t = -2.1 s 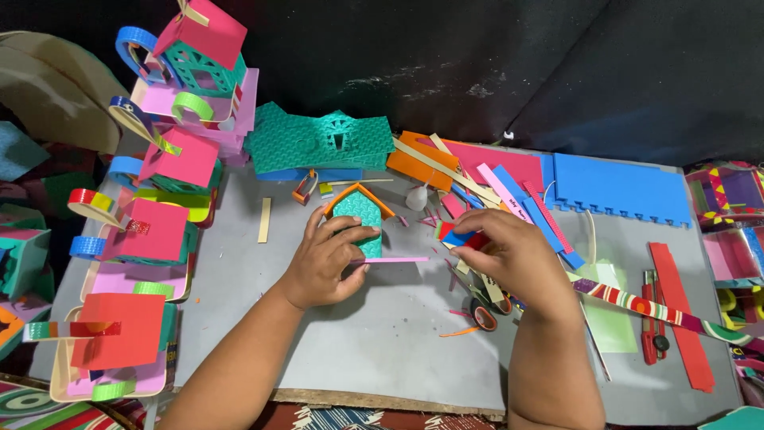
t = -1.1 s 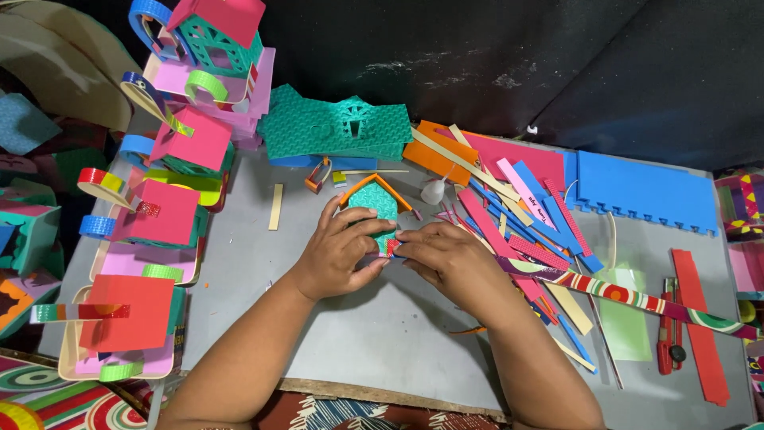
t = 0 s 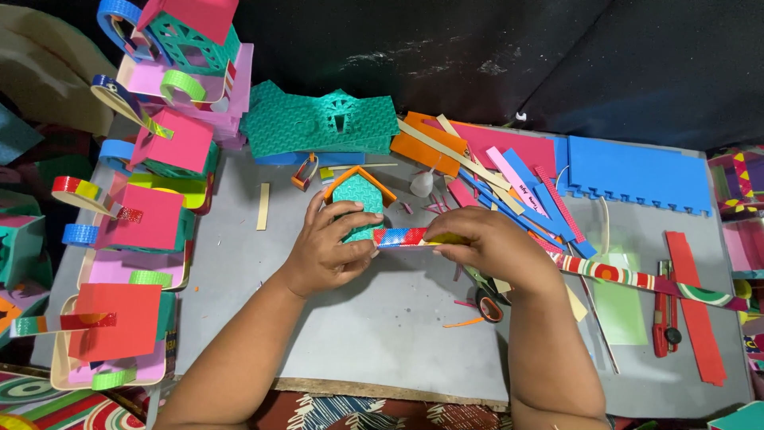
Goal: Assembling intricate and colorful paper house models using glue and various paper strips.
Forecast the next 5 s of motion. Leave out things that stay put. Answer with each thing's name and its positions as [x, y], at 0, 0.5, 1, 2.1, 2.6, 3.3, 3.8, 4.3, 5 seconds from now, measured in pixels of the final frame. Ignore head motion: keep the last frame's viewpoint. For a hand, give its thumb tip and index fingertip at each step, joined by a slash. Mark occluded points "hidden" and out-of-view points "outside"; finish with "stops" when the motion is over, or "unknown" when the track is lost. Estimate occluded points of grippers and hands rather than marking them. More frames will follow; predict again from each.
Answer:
long multicolored patterned strip with cream back: [571, 264] [567, 250] stops
right hand: [437, 251]/[420, 236] [434, 252]/[420, 239] [438, 250]/[425, 245] [386, 246]/[380, 242] [388, 250]/[386, 248] [419, 250]/[416, 250] [436, 255]/[431, 251] [460, 248]/[456, 248] [439, 260]/[431, 213]

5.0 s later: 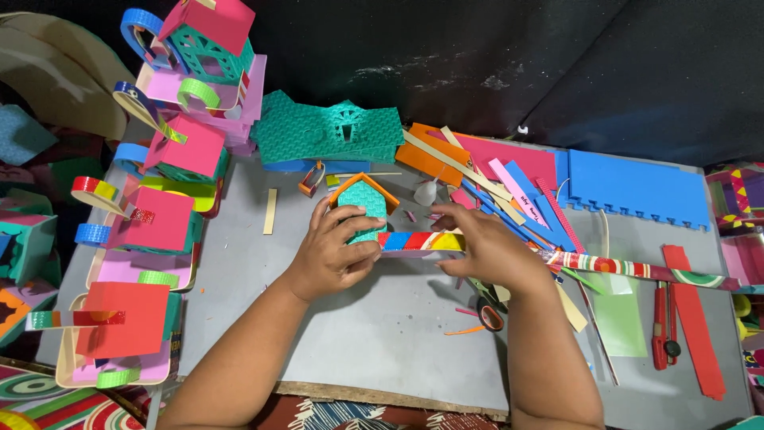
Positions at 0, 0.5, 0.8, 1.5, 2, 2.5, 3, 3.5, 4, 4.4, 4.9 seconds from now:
small teal house with orange roof and pink base: [362, 213] [384, 223] [401, 237] [400, 236] [398, 237] [399, 237] [397, 236] [402, 246] [399, 245] [397, 241] [393, 241]
long multicolored patterned strip with cream back: [571, 259] [552, 279] [542, 301] [543, 295] [559, 274] [563, 254] [593, 208] [133, 225] [171, 279] [163, 271] [163, 272]
small white glue bottle: [426, 192] [426, 192] [426, 192] [426, 192] [426, 192] [426, 192] [426, 192] [426, 192] [426, 192] [435, 190] [510, 252]
left hand: [378, 254]/[377, 253] [388, 278]/[373, 266] [398, 290]/[386, 276] [390, 277]/[374, 267] [384, 272]/[366, 267] [384, 273]/[369, 266] [385, 272]/[370, 268] [388, 273]/[384, 264] [390, 276]/[387, 263] [385, 274]/[385, 264] [382, 272]/[378, 264]
right hand: [442, 267]/[435, 221] [439, 279]/[428, 228] [414, 289]/[403, 251] [413, 277]/[400, 259] [465, 255]/[463, 247] [523, 257]/[529, 228] [579, 234]/[621, 166] [197, 341]/[132, 333] [447, 202]/[462, 170] [428, 200]/[439, 186] [503, 262]/[497, 229]

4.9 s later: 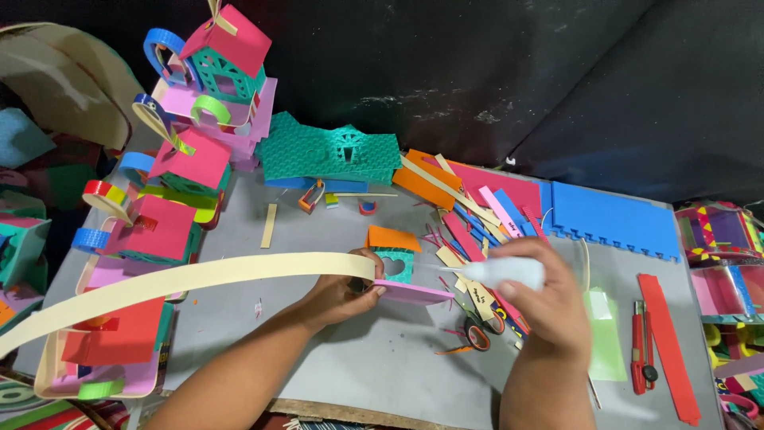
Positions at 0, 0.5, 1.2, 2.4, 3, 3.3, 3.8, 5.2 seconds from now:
small teal house with orange roof and pink base: [394, 260] [396, 259] [399, 258] [388, 243] stops
long multicolored patterned strip with cream back: [167, 281] [169, 281] [168, 270] [250, 355] [253, 358] stops
small white glue bottle: [507, 274] [451, 248] [474, 237] [478, 283] [470, 284] [473, 283] [476, 281] [486, 286]
left hand: [382, 290]/[379, 282] [383, 289]/[382, 281] [385, 283]/[383, 274] [396, 279]/[389, 281] stops
right hand: [500, 283]/[494, 252] [442, 254]/[432, 235] [471, 239]/[456, 218] [466, 282]/[460, 268] [458, 281]/[456, 269] [462, 280]/[462, 269] [464, 280]/[467, 266] [471, 285]/[476, 271]

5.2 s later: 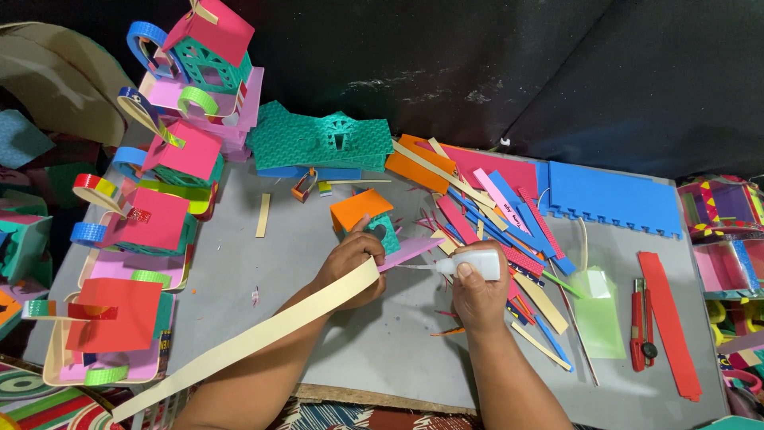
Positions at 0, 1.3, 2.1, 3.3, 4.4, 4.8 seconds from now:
small white glue bottle: [472, 265] [485, 259] [505, 254] [519, 249] stops
right hand: [459, 266]/[464, 252] [473, 257]/[476, 246] [495, 251]/[500, 242] [510, 246]/[519, 238] [503, 248]/[512, 237] [510, 245]/[516, 237]

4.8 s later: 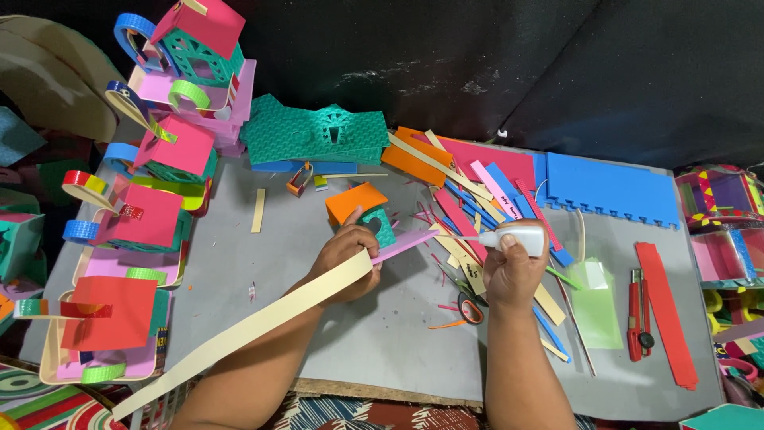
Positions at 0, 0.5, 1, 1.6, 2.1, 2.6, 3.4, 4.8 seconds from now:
small teal house with orange roof and pink base: [371, 219] [360, 217] [367, 223] [365, 226] [379, 201] [371, 226] [360, 218] [360, 223]
long multicolored patterned strip with cream back: [245, 332] [199, 262] [208, 284] [208, 289] [172, 259] [605, 79] [565, 205] [539, 227]
small white glue bottle: [514, 241] [481, 215] [419, 220] [415, 232] hidden hidden hidden hidden
left hand: [381, 260]/[369, 267] [351, 242]/[347, 229] [356, 254]/[360, 236] [357, 254]/[359, 240] [353, 246]/[340, 238] [348, 247]/[329, 247] [355, 249]/[341, 240] [355, 250]/[348, 247]
right hand: [508, 237]/[514, 229] [477, 221]/[490, 214] [406, 231]/[416, 210] [435, 244]/[453, 182] [258, 228]/[214, 178] [537, 117]/[497, 119] [418, 221]/[422, 204] [421, 227]/[426, 217]

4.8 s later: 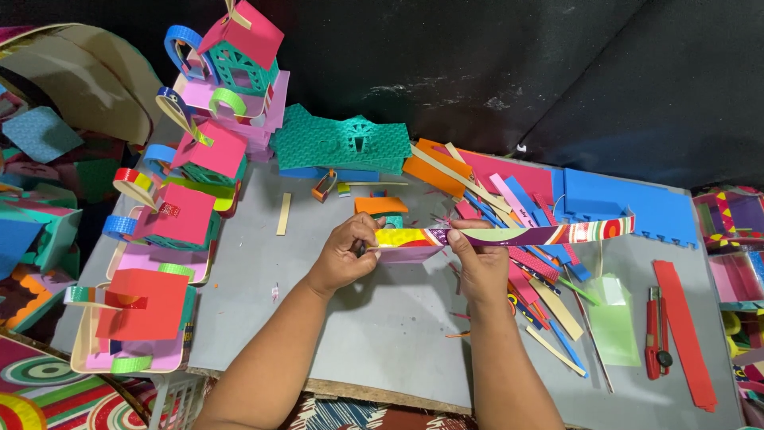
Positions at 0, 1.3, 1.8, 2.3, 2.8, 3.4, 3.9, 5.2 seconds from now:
small teal house with orange roof and pink base: [388, 225] [386, 224] [385, 225] [385, 224] [385, 225] [384, 225] [386, 223] [417, 232]
long multicolored patterned strip with cream back: [563, 234] [558, 236] [558, 237] [556, 242] [556, 247] [555, 245] [527, 230] [462, 225]
left hand: [380, 252]/[373, 248] [379, 251]/[372, 247] [380, 251]/[372, 248] [378, 251]/[371, 248] [388, 261]/[396, 252] [410, 258]/[414, 249] [408, 258]/[409, 251] [371, 260]/[358, 253]
right hand: [449, 229]/[453, 221] [445, 230]/[452, 221] [443, 232]/[451, 224] [440, 235]/[453, 226] [439, 239]/[451, 230] [442, 234]/[452, 227] [418, 262]/[432, 260] [469, 240]/[475, 238]

